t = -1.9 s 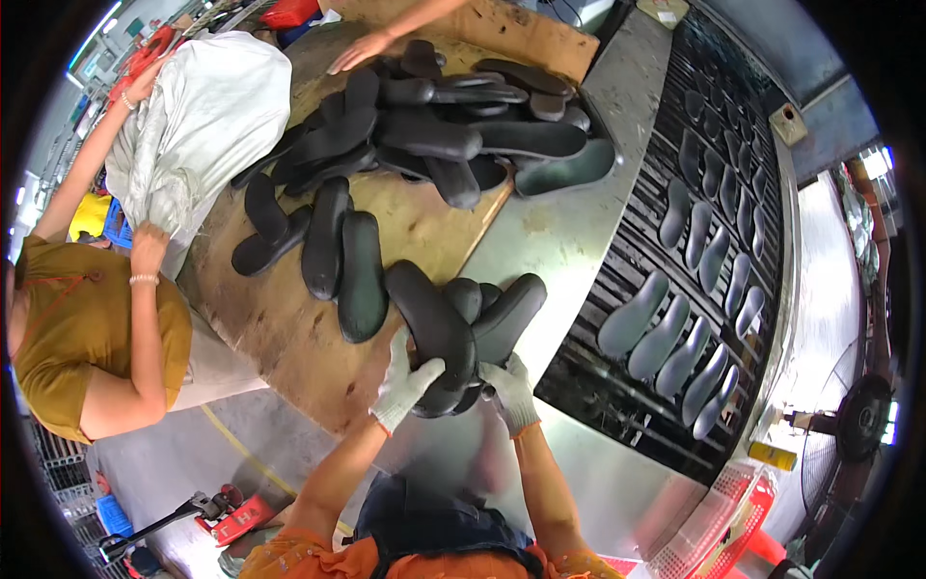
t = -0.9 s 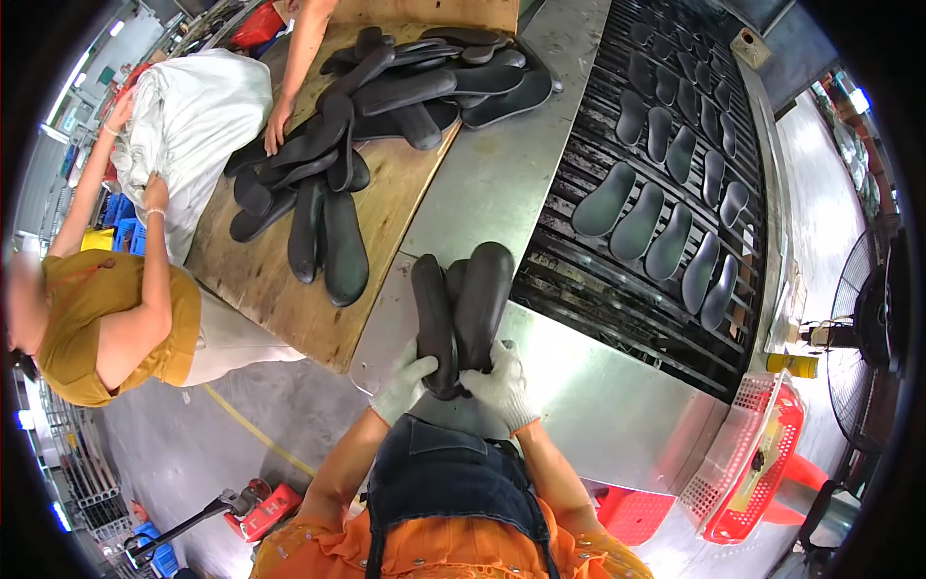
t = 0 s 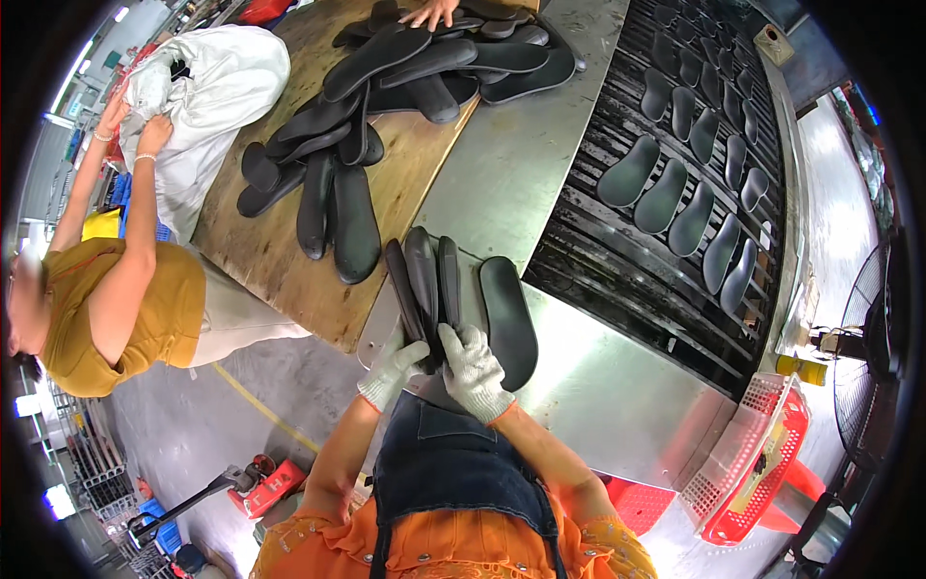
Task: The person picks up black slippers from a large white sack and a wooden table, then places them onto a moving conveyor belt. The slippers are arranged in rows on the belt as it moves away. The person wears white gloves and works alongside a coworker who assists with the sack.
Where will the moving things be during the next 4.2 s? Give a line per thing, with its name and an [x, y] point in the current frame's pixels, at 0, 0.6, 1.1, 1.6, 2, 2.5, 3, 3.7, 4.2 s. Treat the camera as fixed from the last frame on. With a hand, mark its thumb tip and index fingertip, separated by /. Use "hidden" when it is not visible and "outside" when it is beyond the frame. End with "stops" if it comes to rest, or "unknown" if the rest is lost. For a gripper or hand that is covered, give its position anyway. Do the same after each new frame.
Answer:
black slipper: [404, 294] [393, 283] [371, 301] [388, 318] [441, 308] [543, 272] [629, 235] [621, 228] [624, 222]
black slipper: [422, 287] [415, 280] [391, 290] [402, 301] [458, 305] [551, 275] [641, 251] [644, 238] [654, 232]
black slipper: [508, 321] [508, 321] [508, 321] [508, 321] [494, 311] [589, 297] [690, 294] [704, 265] [704, 265]
black slipper: [438, 289] [431, 287] [424, 302] [433, 299] [512, 314] [617, 295] [713, 295] [736, 282] [736, 282]
black slipper: [450, 287] [446, 283] [465, 298] [459, 310] [521, 317] [615, 302] [709, 302] [748, 316] [745, 295]
left hand: [426, 346]/[419, 309] [416, 339]/[380, 296] [392, 338]/[391, 318] [409, 361]/[413, 336] [451, 355]/[453, 331] [533, 321]/[538, 300] [612, 257]/[610, 254] [603, 249]/[599, 242] [604, 245]/[602, 238]
right hand: [449, 364]/[443, 326] [445, 342]/[449, 294] [485, 325]/[478, 293] [462, 335]/[475, 318] [513, 343]/[531, 325] [595, 321]/[603, 306] [699, 312]/[701, 305] [730, 319]/[737, 318] [628, 270]/[631, 265]

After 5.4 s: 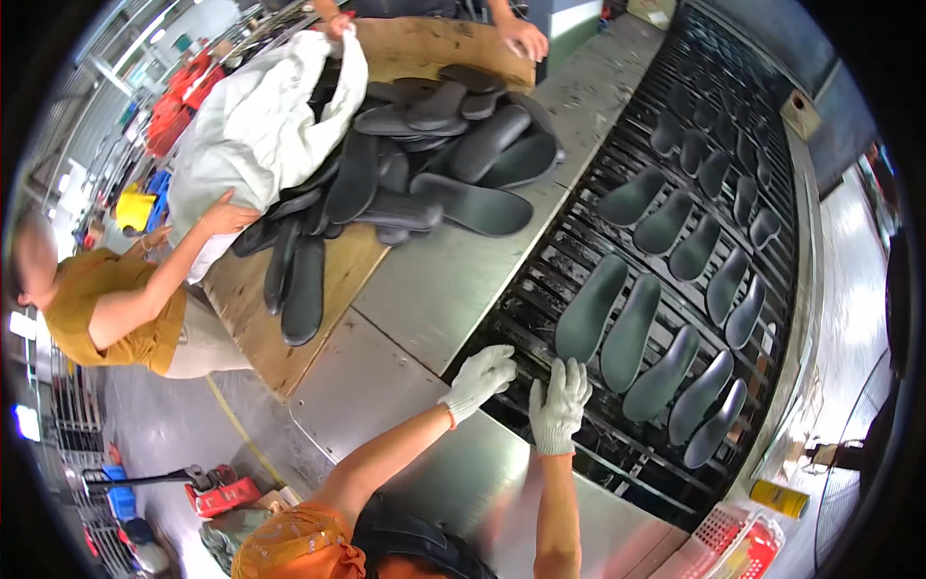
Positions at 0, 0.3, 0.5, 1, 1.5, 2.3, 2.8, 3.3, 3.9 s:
black slipper: hidden hidden hidden hidden hidden hidden hidden [355, 333] [385, 320]
black slipper: hidden hidden hidden hidden hidden hidden hidden [308, 303] [344, 302]
black slipper: [353, 177] [353, 177] [353, 177] [353, 177] [362, 176] [336, 205] [353, 288] [381, 298] [403, 321]
black slipper: hidden hidden [244, 238] [239, 239] [268, 239] [272, 242] [283, 301] [276, 324] [301, 324]
left hand: [513, 368]/[511, 352] [418, 339]/[413, 325] [350, 292]/[338, 273] [271, 228]/[258, 227] [267, 221]/[255, 222] [279, 247]/[269, 231] [300, 340]/[291, 311] [295, 365]/[273, 327] [311, 377]/[313, 350]
right hand: [539, 383]/[561, 360] [485, 362]/[498, 328] [443, 311]/[458, 273] [376, 192]/[421, 161] [369, 191]/[412, 152] [340, 219]/[361, 178] [360, 306]/[377, 269] [396, 303]/[405, 286] [413, 337]/[445, 304]

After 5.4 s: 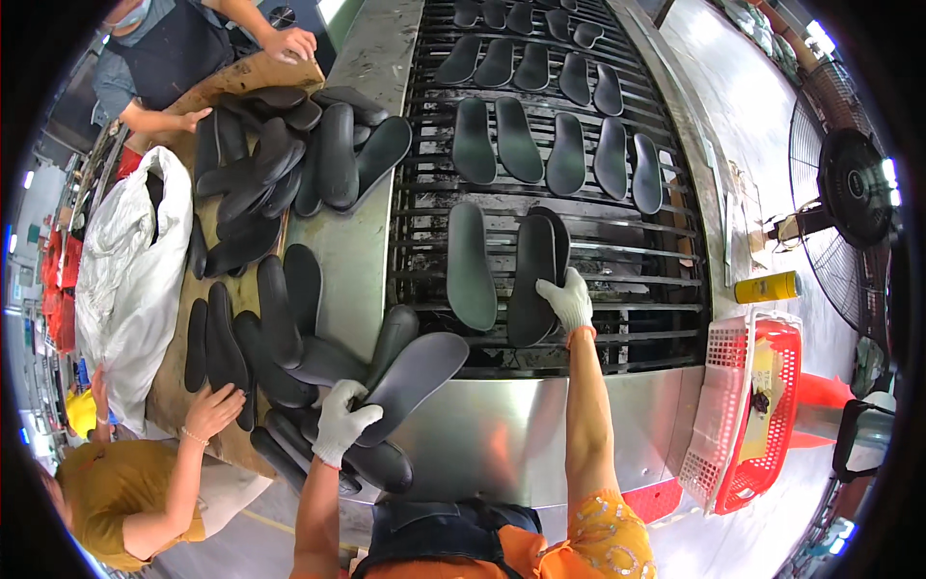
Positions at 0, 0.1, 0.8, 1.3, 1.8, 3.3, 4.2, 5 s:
black slipper: [530, 282] [523, 279] [525, 231] stops
black slipper: [551, 265] [542, 263] [568, 249] [562, 158] stops
black slipper: [535, 278] [526, 275] [575, 259] [577, 273] [603, 183] stops
black slipper: [409, 385] [408, 384] [426, 351] [488, 344] [493, 317] [647, 214] stops
black slipper: [281, 460] [281, 460] [281, 460] [281, 460] [281, 460] [290, 468] [278, 481] [298, 497]
black slipper: [301, 446] [301, 446] [301, 446] [301, 446] [301, 446] [301, 446] [293, 464] [310, 485]
black slipper: [372, 460] [372, 460] [372, 460] [372, 460] [372, 460] [372, 460] [358, 483] [371, 465]
black slipper: hidden hidden hidden [322, 393] [322, 393] [306, 409] [329, 446] [368, 446]
left hand: [378, 413]/[365, 398] [377, 413]/[363, 399] [397, 392]/[393, 379] [461, 385]/[459, 372] [476, 356]/[472, 347] [312, 469]/[284, 469] [322, 477]/[307, 458] [348, 497]/[334, 475]
right hand: [541, 284]/[556, 277] [532, 282]/[546, 273] [562, 275]/[588, 258] [557, 316]/[583, 289] [521, 327]/[530, 302] [364, 401]/[366, 377] [365, 468]/[360, 451] [400, 468]/[402, 447]

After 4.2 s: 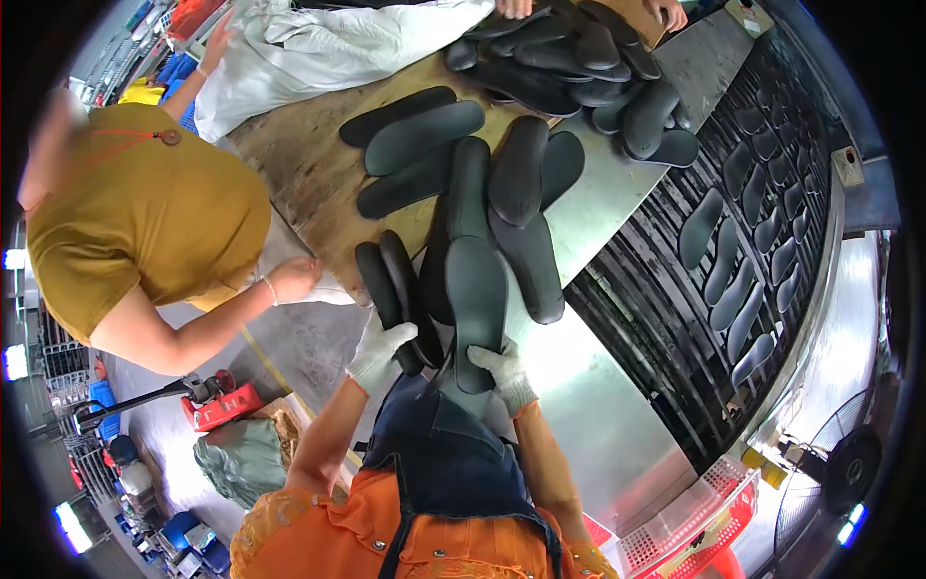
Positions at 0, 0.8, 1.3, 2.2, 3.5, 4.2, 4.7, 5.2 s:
black slipper: [383, 301] [397, 333] [452, 345] [673, 283] [687, 260] stops
black slipper: [411, 297] [425, 328] [464, 343] [720, 254] stops
black slipper: [460, 362] [491, 355] [513, 386] [682, 345] [727, 330] stops
black slipper: [476, 311] [505, 337] [535, 352] [702, 343] [717, 365] [742, 344] stops
black slipper: [530, 263] [530, 263] [530, 263] [530, 263] [530, 263] [559, 269] [753, 381] [759, 352]
left hand: [413, 328]/[401, 298] [416, 364]/[416, 334] [452, 396]/[452, 351] [646, 319]/[634, 265] [573, 291]/[581, 266] [510, 282]/[503, 257] [540, 303]/[537, 282] [515, 261]/[507, 240]
right hand: [467, 352]/[467, 333] [489, 374]/[500, 358] [511, 398]/[512, 360] [672, 356]/[675, 347] [704, 379]/[707, 374] [557, 313]/[573, 286] [718, 400]/[736, 394] [635, 336]/[651, 323]

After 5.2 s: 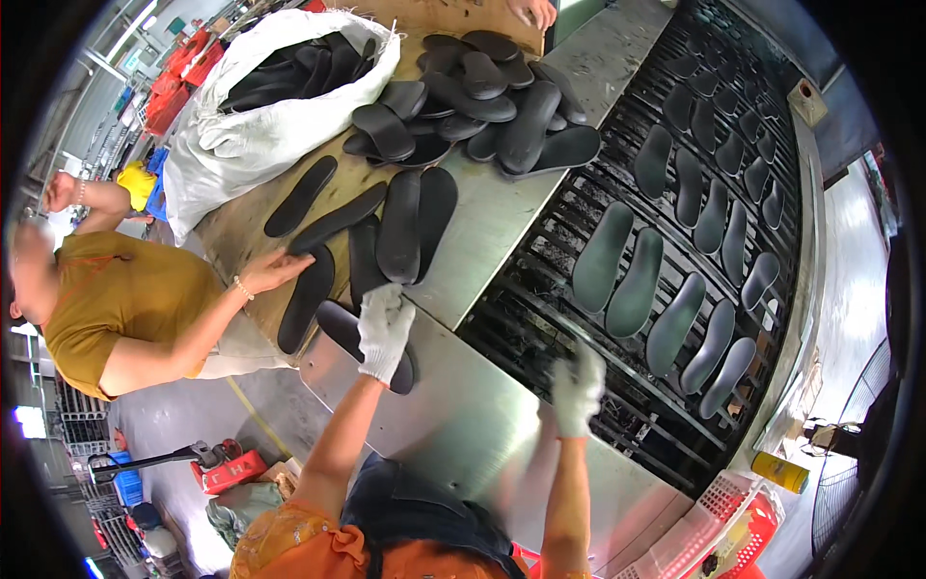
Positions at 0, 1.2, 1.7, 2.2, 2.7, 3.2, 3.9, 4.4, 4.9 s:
black slipper: [301, 195] [301, 195] [313, 193] [308, 196] [340, 227] [344, 254] [564, 349] [604, 332] [605, 324]
black slipper: [337, 219] [337, 219] [337, 219] [337, 219] [264, 184] [308, 213] [596, 316] [629, 295] [621, 265]
black slipper: [362, 345] [362, 345] [362, 345] [362, 345] [355, 356] [394, 391] [595, 356] [640, 330] [640, 330]
black slipper: [434, 217] [413, 270] [419, 282] [413, 281] [347, 335] [407, 383] [623, 374] [658, 366] [671, 364]
black slipper: [399, 226] [436, 263] [441, 274] [433, 273] [355, 328] [428, 378] [646, 384] [676, 374] [690, 369]
left hand: [409, 309]/[398, 290] [414, 323]/[421, 304] [308, 217]/[288, 198] [306, 205]/[312, 207] [339, 231]/[347, 233] [345, 269]/[354, 260] [546, 356]/[543, 348] [581, 335]/[580, 325] [574, 323]/[567, 304]
right hand: [563, 363]/[581, 345] [443, 295]/[456, 287] [449, 314]/[459, 307] [442, 320]/[458, 305] [395, 373]/[416, 340] [437, 415]/[457, 388] [615, 399]/[624, 384] [654, 393]/[657, 393] [643, 386]/[681, 380]

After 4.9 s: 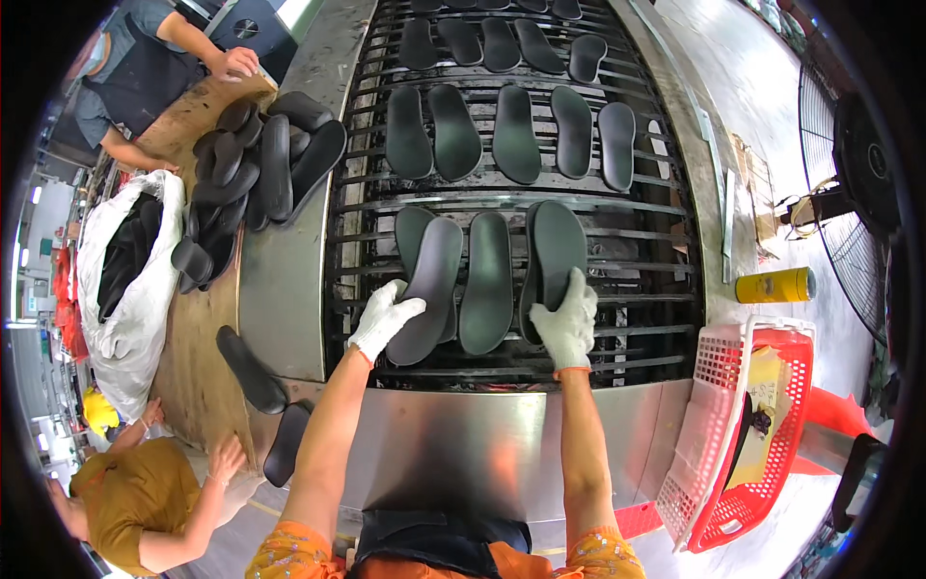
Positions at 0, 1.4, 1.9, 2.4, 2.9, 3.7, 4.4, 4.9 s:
black slipper: [425, 291] [313, 235] stops
black slipper: [537, 275] [449, 224] stops
black slipper: [560, 266] [523, 235] stops
pair of black slippers: [191, 262] [191, 262] [193, 262] [232, 285] [289, 374] [279, 400] [304, 421] [303, 432]
pair of black slippers: [278, 169] [278, 169] [271, 167] [259, 255] [264, 356] [281, 383] [310, 398] [321, 401]
black slipper: [287, 443] [287, 443] [287, 443] [287, 443] [287, 443] [287, 443] [292, 462] [314, 490]
left hand: [418, 302]/[409, 286] [254, 280]/[247, 281] [212, 265]/[209, 270] [252, 316]/[243, 307] [312, 411]/[292, 396] [322, 432]/[303, 408] [338, 473]/[310, 431] [309, 481]/[306, 480]
right hand: [539, 308]/[582, 273] [356, 256]/[374, 212] [288, 187]/[327, 159] [288, 277]/[298, 243] [309, 396]/[295, 356] [305, 398]/[306, 377] [340, 417]/[332, 395] [354, 421]/[344, 395]

